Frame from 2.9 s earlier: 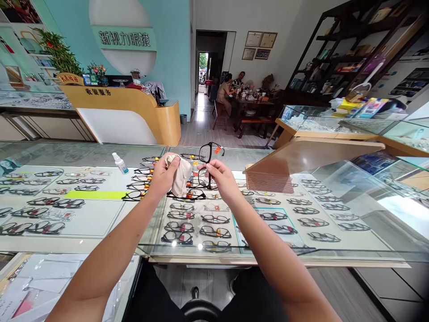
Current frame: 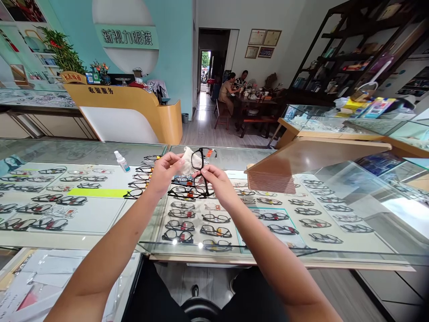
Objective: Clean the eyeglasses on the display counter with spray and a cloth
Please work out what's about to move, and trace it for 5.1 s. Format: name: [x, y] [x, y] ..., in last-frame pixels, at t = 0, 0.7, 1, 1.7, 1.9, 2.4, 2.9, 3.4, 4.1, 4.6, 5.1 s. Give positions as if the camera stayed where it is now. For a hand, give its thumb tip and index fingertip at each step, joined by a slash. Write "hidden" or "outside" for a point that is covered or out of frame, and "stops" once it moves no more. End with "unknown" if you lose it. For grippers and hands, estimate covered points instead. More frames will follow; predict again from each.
black-framed eyeglasses: [200, 172] [197, 175] [197, 175] [196, 175] [196, 177] [195, 178] [197, 180] [196, 182] [196, 184] [211, 164] [203, 168]
beige cleaning cloth: [186, 162] [189, 167] [188, 167] [186, 171] [185, 171] [185, 173] [181, 174] [185, 173] [186, 173] [188, 170] [197, 182]
left hand: [187, 160]/[181, 164] [192, 166]/[188, 166] [192, 165]/[185, 157] [194, 167]/[192, 166] [193, 172]/[192, 170] [195, 176]/[188, 173] [188, 166]/[186, 176] [195, 171]/[188, 172] [192, 166]/[188, 172] [186, 159]/[189, 166] [200, 172]/[197, 183]
right hand: [198, 168]/[201, 177] [194, 173]/[193, 182] [194, 175]/[194, 183] [195, 176]/[195, 183] [194, 176]/[194, 183] [191, 180]/[196, 188] [193, 178]/[198, 188] [192, 177]/[195, 188] [192, 177]/[196, 189] [214, 161]/[212, 170] [204, 167]/[202, 174]

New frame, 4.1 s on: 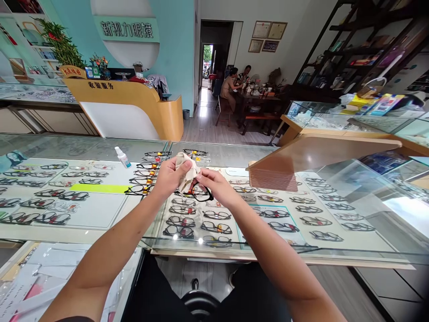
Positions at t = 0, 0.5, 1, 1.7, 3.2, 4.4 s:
black-framed eyeglasses: [197, 181] [213, 161] [204, 165] [206, 164] [203, 164] [208, 163]
beige cleaning cloth: [187, 170] [189, 167] [198, 179] stops
left hand: [193, 162]/[189, 168] [187, 156]/[190, 163] [201, 169]/[198, 179] [213, 187]/[207, 176] [214, 184]/[208, 177] [209, 178]/[206, 178]
right hand: [193, 174]/[196, 185] [215, 157]/[213, 167] [206, 164]/[203, 170] [209, 160]/[207, 168] [206, 162]/[206, 171] [211, 159]/[209, 166]

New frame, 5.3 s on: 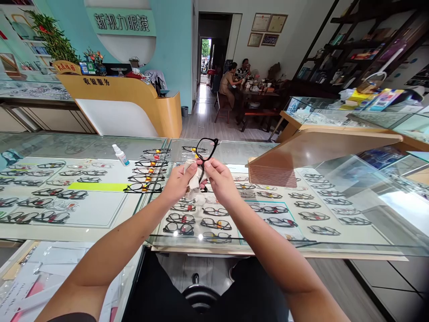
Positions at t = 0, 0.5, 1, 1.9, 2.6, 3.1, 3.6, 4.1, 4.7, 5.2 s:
black-framed eyeglasses: [204, 162] [204, 161] [203, 161] [207, 157] [207, 164] [200, 167] [191, 155] [198, 76] [210, 82] [217, 100]
beige cleaning cloth: [192, 177] [195, 178] [191, 177] [190, 175] [175, 167] [180, 170] [165, 164] [147, 107] [160, 109] [171, 117]
left hand: [200, 164]/[202, 167] [208, 179]/[206, 170] [198, 163]/[200, 171] [191, 157]/[195, 167] [195, 165]/[182, 157] [202, 175]/[188, 152] [189, 162]/[163, 146] [193, 106]/[138, 54] [193, 103]/[160, 58] [205, 116]/[182, 90]
right hand: [204, 162]/[201, 169] [206, 160]/[203, 167] [202, 164]/[201, 170] [207, 159]/[206, 165] [210, 161]/[211, 170] [206, 167]/[204, 173] [200, 166]/[215, 145] [219, 103]/[257, 36] [231, 103]/[253, 45] [235, 117]/[250, 83]

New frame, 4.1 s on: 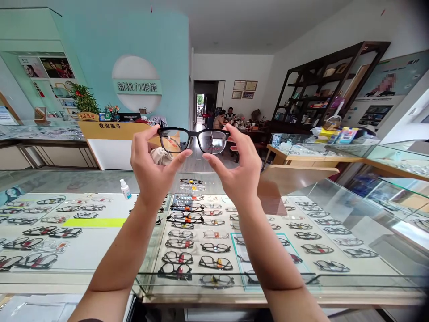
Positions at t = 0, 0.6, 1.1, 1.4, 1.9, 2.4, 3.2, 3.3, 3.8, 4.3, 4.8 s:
black-framed eyeglasses: [193, 140] [200, 141] [206, 149] [209, 152] [209, 149] [206, 145] [206, 142] [207, 142] [204, 142] [202, 143] [201, 143]
beige cleaning cloth: [161, 157] [168, 156] [175, 160] [179, 161] [179, 162] [174, 160] [172, 158] stops
left hand: [190, 155]/[159, 130] [190, 152]/[171, 128] [199, 160]/[183, 143] [203, 161]/[185, 148] [203, 160]/[185, 144] [198, 154]/[180, 137] [198, 153]/[180, 138] [197, 153]/[180, 137] [196, 153]/[178, 136] stops
right hand: [206, 154]/[222, 124] [215, 152]/[223, 124] [219, 160]/[226, 139] [221, 160]/[227, 142] [222, 159]/[228, 139] [221, 156]/[225, 134] [220, 154]/[230, 128] [220, 153]/[230, 128] [219, 154]/[226, 131] [218, 154]/[224, 135] [216, 154]/[221, 137]

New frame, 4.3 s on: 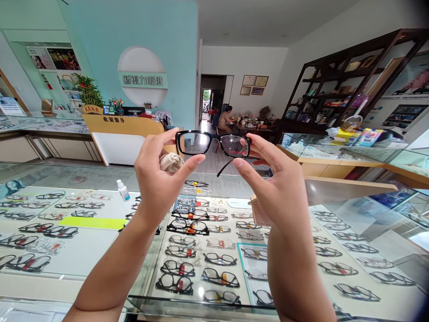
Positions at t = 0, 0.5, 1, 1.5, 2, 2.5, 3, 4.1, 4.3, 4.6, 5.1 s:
black-framed eyeglasses: [214, 144] [212, 145] [211, 145] [215, 144] [218, 143] [213, 144] [210, 145] [211, 141] [210, 140] [209, 138] [206, 138]
left hand: [204, 156]/[180, 131] [205, 158]/[181, 132] [204, 157]/[178, 129] [203, 155]/[182, 134] [203, 157]/[184, 135] [204, 155]/[182, 136] [205, 160]/[181, 133] [204, 157]/[177, 127] [205, 158]/[174, 127] [203, 156]/[173, 123] [207, 157]/[173, 119]
right hand: [235, 160]/[242, 134] [232, 160]/[238, 137] [230, 161]/[234, 140] [235, 157]/[243, 131] [237, 157]/[248, 124] [234, 158]/[240, 131] [230, 159]/[234, 136] [229, 157]/[244, 123] [227, 156]/[238, 125] [224, 156]/[244, 118] [222, 156]/[247, 115]

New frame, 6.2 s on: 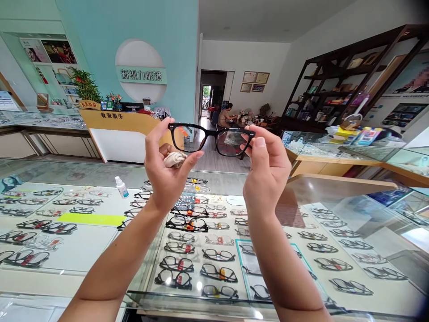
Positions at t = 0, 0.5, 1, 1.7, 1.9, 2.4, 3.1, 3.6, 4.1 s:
black-framed eyeglasses: [211, 140] [213, 142] [213, 142] [215, 144] [216, 144] [219, 145] [216, 144] [212, 151] [213, 162]
left hand: [207, 156]/[170, 118] [208, 163]/[172, 119] [206, 165]/[172, 118] [205, 166]/[174, 120] [206, 165]/[174, 120] [210, 166]/[180, 123] [210, 164]/[181, 126] [207, 164]/[185, 125] [209, 169]/[198, 129]
right hand: [257, 143]/[248, 120] [259, 142]/[250, 130] [260, 141]/[250, 135] [262, 139]/[252, 137] [262, 138]/[252, 138] [264, 138]/[253, 139] [255, 137]/[248, 140] [239, 147]/[234, 145] [218, 159]/[216, 168]

